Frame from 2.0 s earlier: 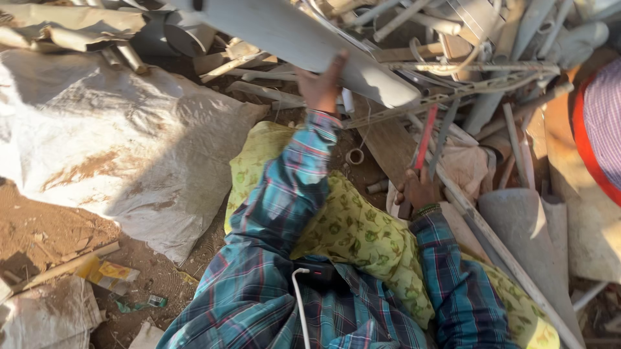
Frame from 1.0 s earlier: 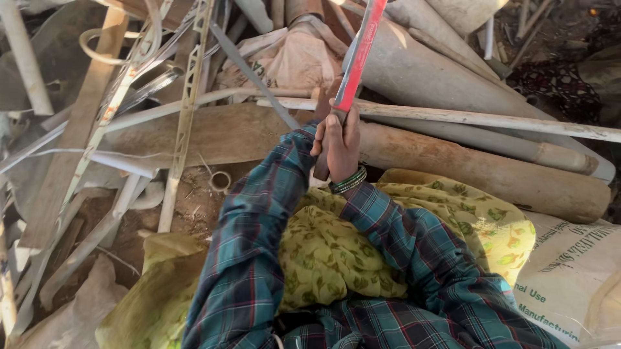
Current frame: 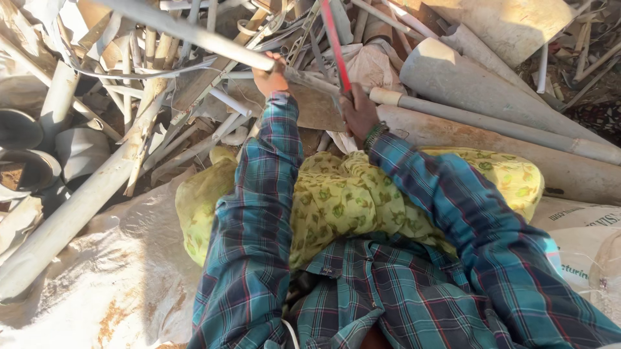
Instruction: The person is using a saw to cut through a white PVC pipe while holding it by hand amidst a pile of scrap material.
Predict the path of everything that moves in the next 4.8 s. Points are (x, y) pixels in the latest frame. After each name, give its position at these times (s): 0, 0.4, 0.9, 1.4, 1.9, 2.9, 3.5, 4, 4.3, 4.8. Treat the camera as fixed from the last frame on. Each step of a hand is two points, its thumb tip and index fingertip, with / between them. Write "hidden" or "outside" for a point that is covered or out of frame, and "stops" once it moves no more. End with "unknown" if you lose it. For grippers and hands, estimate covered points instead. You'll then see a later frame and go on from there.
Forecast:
red hacksaw: (336, 48) (333, 82) (339, 91) (315, 61) (352, 95) (329, 80) (312, 73) (334, 76) (323, 70) (336, 88)
long white PVC pipe: (209, 41) (184, 76) (208, 64) (234, 61) (232, 63) (237, 64) (253, 57) (272, 55) (279, 54) (284, 46)
left hand: (279, 55)/(267, 48) (292, 71)/(280, 64) (256, 50)/(255, 48) (285, 53)/(280, 41) (293, 55)/(290, 39) (297, 48)/(286, 40) (297, 47)/(287, 37) (302, 45)/(278, 34) (303, 45)/(279, 32) (299, 44)/(286, 30)
right hand: (342, 98)/(344, 96) (334, 119)/(339, 117) (332, 119)/(338, 115) (331, 117)/(332, 111) (334, 115)/(336, 112) (321, 115)/(323, 112) (320, 106)/(323, 101) (319, 112)/(324, 107) (318, 115)/(322, 108) (323, 113)/(328, 111)

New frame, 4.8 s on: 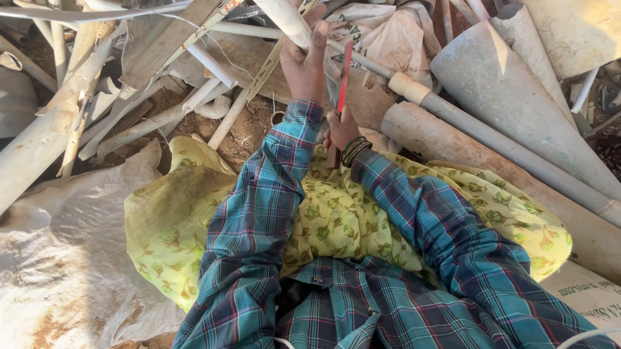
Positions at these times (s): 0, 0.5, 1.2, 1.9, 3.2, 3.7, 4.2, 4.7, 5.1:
red hacksaw: (343, 81) (328, 54) (338, 59) (340, 65) (323, 45) (343, 83) (328, 36) (343, 54) (347, 78)
long white PVC pipe: (290, 21) (286, 16) (291, 13) (297, 11) (258, 1) outside (283, 0) (280, 5) (286, 7)
left hand: (321, 31)/(304, 9) (312, 24)/(304, 17) (317, 23)/(311, 11) (318, 23)/(315, 14) (287, 12)/outside (294, 5)/outside (307, 14)/outside (306, 18)/(300, 6) (312, 30)/(313, 21)
right hand: (327, 107)/(331, 105) (323, 106)/(324, 97) (324, 104)/(325, 98) (323, 97)/(325, 96) (314, 106)/(316, 98) (321, 111)/(325, 105) (319, 102)/(324, 84) (323, 102)/(328, 93) (325, 107)/(330, 101)

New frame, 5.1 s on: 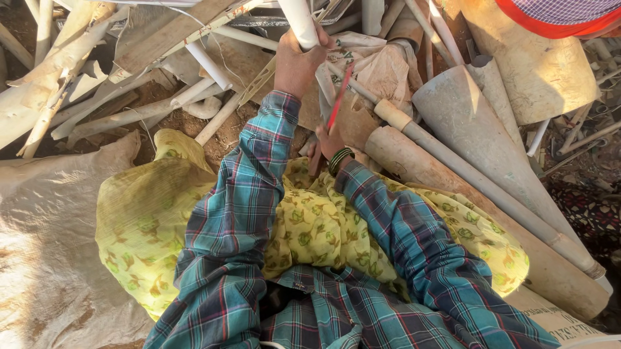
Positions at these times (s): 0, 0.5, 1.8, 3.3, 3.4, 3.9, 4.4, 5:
red hacksaw: (339, 99) (337, 97) (350, 46) (340, 59) (341, 58) (339, 103) (331, 97) (334, 59)
long white PVC pipe: (301, 24) (302, 22) (326, 14) (318, 12) (319, 9) outside stops
left hand: (320, 49)/(323, 40) (320, 45)/(321, 34) (337, 45)/(329, 27) (333, 44)/(315, 13) (332, 43)/(318, 13) (332, 38)/(316, 18) (330, 36)/(311, 19) (329, 33)/(314, 12)

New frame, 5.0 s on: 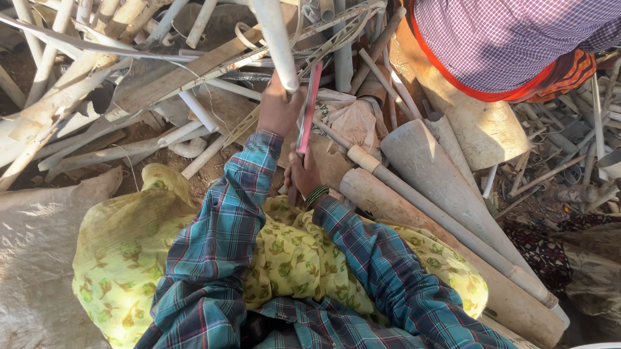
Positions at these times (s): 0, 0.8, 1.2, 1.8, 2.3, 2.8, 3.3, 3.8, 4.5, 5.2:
red hacksaw: (310, 109) (315, 126) (315, 131) (316, 106) (312, 107) (317, 150) (314, 148) (312, 101) (315, 109) (311, 132)
left hand: (306, 87)/(294, 71) (294, 80)/(289, 65) (295, 74)/(280, 59) (303, 80)/(288, 58) (304, 77)/(290, 58) (311, 82)/(303, 59) (301, 76)/(286, 56) (306, 78)/(290, 62) (311, 85)/(299, 67) (304, 78)/(287, 67)

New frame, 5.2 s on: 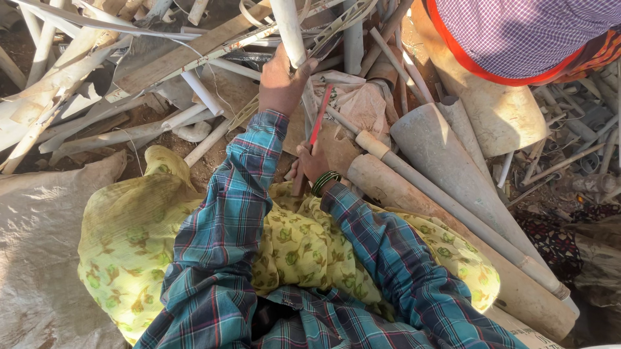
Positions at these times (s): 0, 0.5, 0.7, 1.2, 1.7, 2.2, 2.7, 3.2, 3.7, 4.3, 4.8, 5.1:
red hacksaw: (320, 116) (319, 80) (321, 129) (322, 95) (314, 92) (319, 130) (315, 104) (314, 79) (317, 109) (310, 97) (309, 87) (312, 75)
long white PVC pipe: (291, 39) (297, 34) (288, 35) (300, 38) (285, 38) (274, 35) (277, 37) (288, 39) (280, 40) (272, 36) (282, 38) (289, 37)
left hand: (317, 59)/(300, 46) (317, 58)/(297, 41) (317, 52)/(296, 40) (316, 60)/(298, 38) (306, 56)/(288, 41) (302, 53)/(283, 38) (300, 55)/(276, 31) (301, 63)/(280, 37) (305, 60)/(275, 31) (295, 53)/(271, 29) (300, 57)/(276, 30) (302, 60)/(287, 36)

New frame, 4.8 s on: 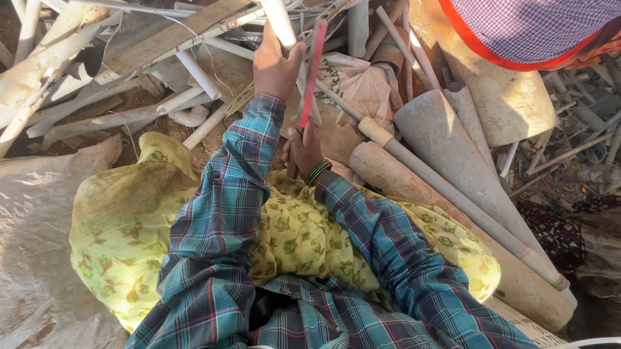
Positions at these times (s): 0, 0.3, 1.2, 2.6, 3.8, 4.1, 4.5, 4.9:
red hacksaw: (311, 76) (314, 63) (321, 89) (326, 96) (322, 88) (318, 130) (345, 97) (323, 56)
long white PVC pipe: (281, 25) (289, 24) (295, 21) (305, 23) (284, 20) (266, 13) (170, 11) (128, 97)
left hand: (301, 45)/(275, 17) (303, 48)/(287, 23) (310, 42)/(300, 22) (315, 47)/(305, 16) (310, 46)/(299, 34) (309, 46)/(301, 35) (268, 31)/(275, 40) (225, 66)/(244, 68)
right hand: (296, 136)/(298, 127) (298, 134)/(299, 126) (297, 136)/(301, 129) (297, 133)/(301, 126) (302, 124)/(304, 120) (303, 135)/(303, 138) (318, 118)/(316, 121) (321, 113)/(318, 113)

